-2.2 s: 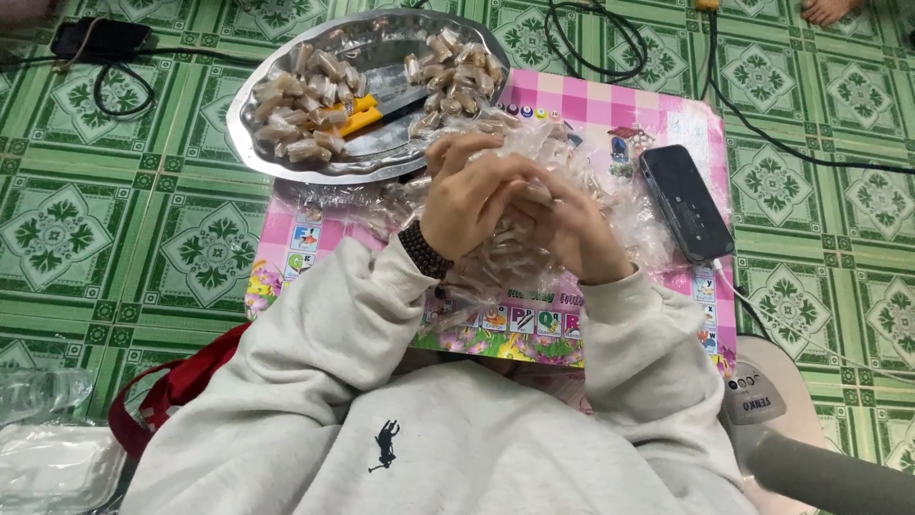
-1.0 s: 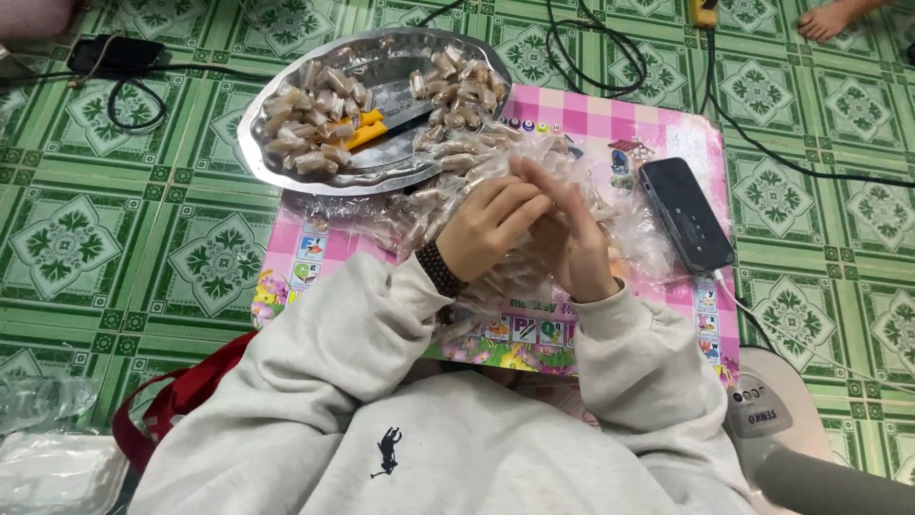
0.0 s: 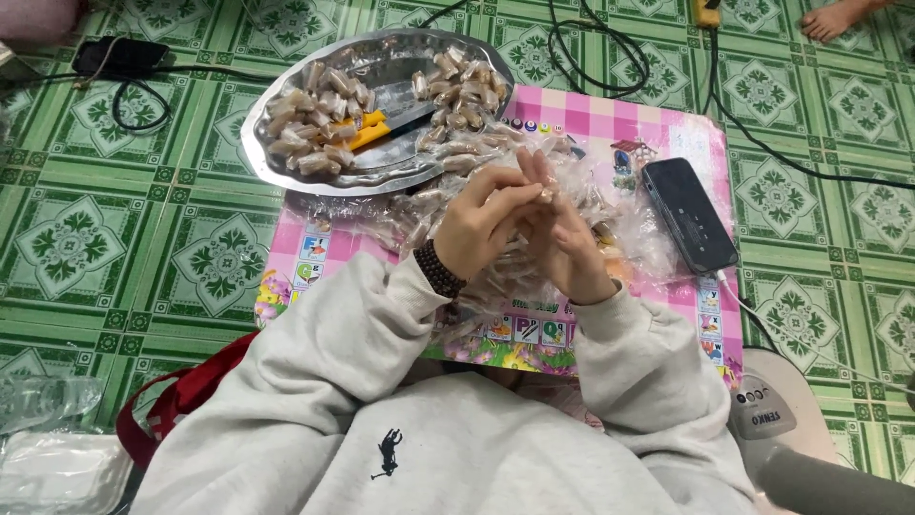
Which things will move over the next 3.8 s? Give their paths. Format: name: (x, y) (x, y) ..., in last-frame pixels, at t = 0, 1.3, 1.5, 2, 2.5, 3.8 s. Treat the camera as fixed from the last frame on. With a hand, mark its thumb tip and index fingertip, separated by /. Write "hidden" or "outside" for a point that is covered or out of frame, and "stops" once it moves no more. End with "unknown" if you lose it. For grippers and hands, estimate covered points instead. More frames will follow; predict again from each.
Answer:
brown candy in clear wrapper: (546, 195) (542, 167) (554, 188) (546, 206) (548, 212) (554, 222)
handful of brown candies: (310, 119) (310, 119) (310, 119) (310, 119) (310, 119) (343, 110)
left hand: (529, 197)/(543, 187) (518, 185)/(534, 149) (532, 199)/(556, 173) (535, 223)/(535, 189) (537, 211)/(535, 203) (352, 154)/(368, 94)
right hand: (554, 233)/(535, 151) (551, 232)/(547, 160) (559, 195)/(555, 173) (565, 190)/(548, 204) (569, 187)/(559, 208) (576, 199)/(567, 222)

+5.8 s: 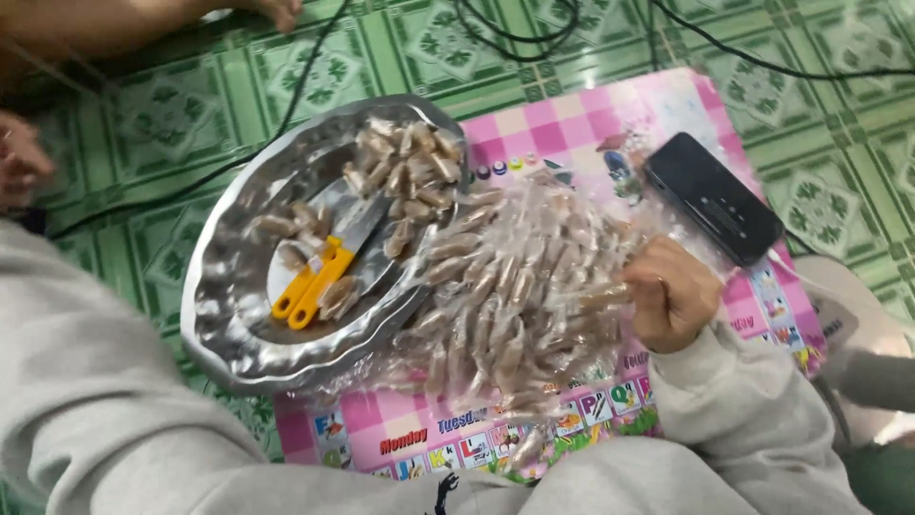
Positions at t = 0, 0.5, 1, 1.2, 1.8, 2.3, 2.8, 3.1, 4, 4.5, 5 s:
brown candy in clear wrapper: (603, 293) (591, 265) (625, 292) (646, 300) (630, 361) (613, 334) (626, 317) (615, 319) (608, 340) (598, 317) hidden
right hand: (638, 272)/(616, 282) (630, 244)/(603, 259) (662, 259)/(639, 281) (689, 274)/(659, 292) (684, 385)/(636, 354) (627, 296)/(637, 340) (635, 272)/(646, 320) (644, 293)/(629, 316) (640, 342)/(614, 326) (628, 291)/(619, 288) (665, 206)/(672, 203)

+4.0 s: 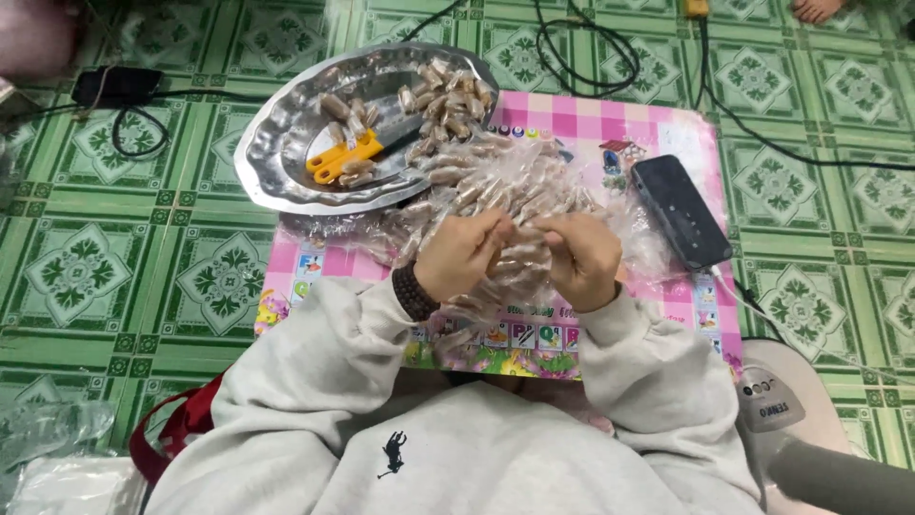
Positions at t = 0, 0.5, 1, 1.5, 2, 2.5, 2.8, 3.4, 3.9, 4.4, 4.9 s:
clear plastic wrapper sheet: hidden hidden hidden (622, 211) (622, 204) (604, 181) (592, 199) (551, 201) (557, 215) (547, 213) (545, 218)
left hand: (509, 228)/(506, 244) (506, 229)/(503, 213) (473, 207)/(491, 182) (374, 161)/(391, 149) (361, 206)/(369, 187) (341, 128)/(354, 96) (340, 118)/(325, 94) (527, 220)/(540, 209) (537, 226)/(540, 224) (522, 222)/(534, 203) (523, 237)/(542, 228)
right hand: (543, 225)/(536, 227) (555, 199)/(553, 207) (628, 194)/(637, 197) (625, 232)/(633, 227) (648, 191)/(658, 193) (620, 188)/(647, 163) (602, 199)/(604, 185) (562, 219)/(563, 185) (580, 205)/(554, 195) (568, 236)/(543, 198) (562, 217)/(552, 203)

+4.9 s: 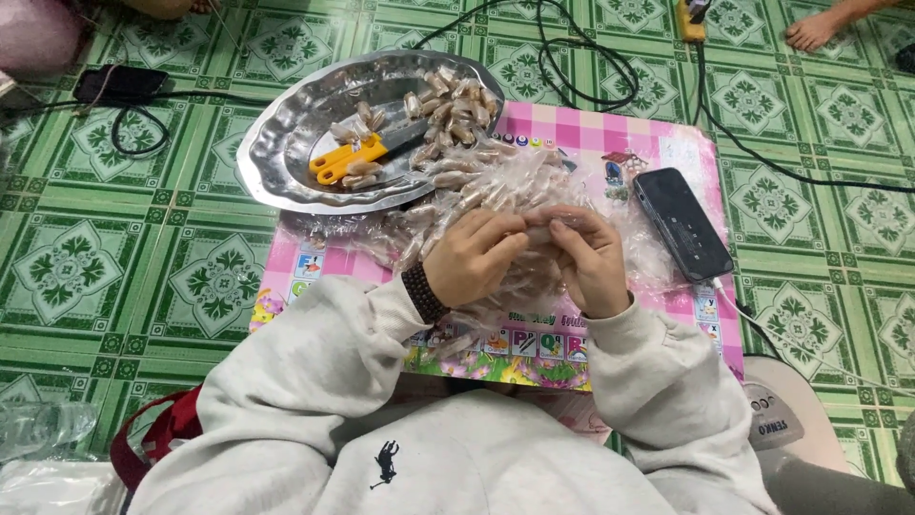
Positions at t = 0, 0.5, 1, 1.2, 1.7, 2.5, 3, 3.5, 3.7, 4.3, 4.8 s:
clear plastic wrapper sheet: (540, 223) (546, 222) (545, 221) (545, 219) (540, 214) (544, 224) (525, 234) (529, 241) (537, 251) (548, 237) (553, 250)
small brown candy piece: (538, 233) (539, 226) (540, 225) (540, 225) (535, 214) (546, 225) (525, 236) (529, 242) (537, 251) (548, 238) (553, 252)
left hand: (518, 242)/(538, 233) (531, 222)/(534, 212) (524, 226)/(537, 220) (525, 227)/(537, 217) (521, 224)/(523, 204) (516, 226)/(531, 201) (511, 231)/(533, 212) (525, 245)/(515, 244) (535, 266)/(529, 228) (535, 247)/(550, 224) (538, 256)/(553, 242)
right hand: (558, 223)/(548, 209) (574, 214)/(550, 203) (557, 220)/(548, 209) (553, 223)/(542, 208) (537, 244)/(538, 209) (531, 252)/(545, 198) (544, 251)/(533, 235) (545, 234)/(533, 230) (557, 223)/(542, 256) (568, 217)/(561, 260) (571, 218)/(558, 263)

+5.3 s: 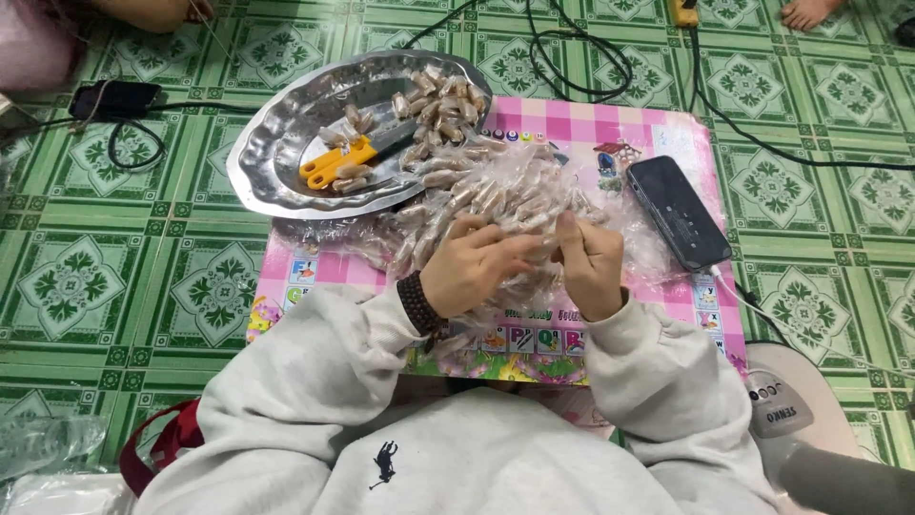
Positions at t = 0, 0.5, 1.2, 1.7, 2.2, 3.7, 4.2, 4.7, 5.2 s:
clear plastic wrapper sheet: hidden hidden hidden hidden (612, 211) (548, 226) (549, 227) (546, 221) (558, 203)
small brown candy piece: hidden hidden hidden hidden hidden hidden hidden (392, 104) (555, 207)
left hand: (533, 260)/(543, 232) (530, 260)/(540, 230) (522, 253)/(533, 227) (497, 216)/(508, 183) (471, 198)/(489, 174) (519, 253)/(529, 214) (344, 104)/(326, 105) (394, 110)/(390, 101) (545, 247)/(552, 211)
right hand: (563, 216)/(557, 262) (557, 221)/(548, 258) (553, 220)/(554, 262) (608, 222)/(629, 215) (622, 220)/(614, 204) (564, 240)/(554, 207) (569, 223)/(556, 202) (568, 211)/(551, 194) (575, 191)/(555, 175)

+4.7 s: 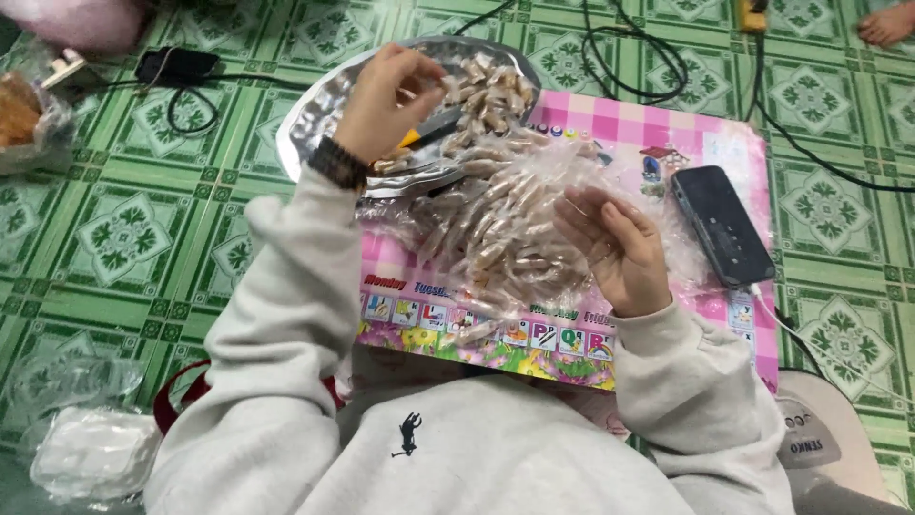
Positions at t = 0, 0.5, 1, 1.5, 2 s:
clear plastic wrapper sheet: (586, 217) (599, 200) (565, 222) (551, 220) (566, 222)
small brown candy piece: (442, 86) (599, 203) (557, 231) (545, 221) (564, 230)
left hand: (443, 93)/(440, 83) (585, 242)/(596, 206) (554, 240)/(558, 236) (545, 225)/(537, 211) (549, 244)/(565, 243)
right hand: (610, 210)/(594, 190) (619, 190)/(600, 172) (583, 214)/(558, 200) (566, 244)/(555, 195) (581, 217)/(574, 199)

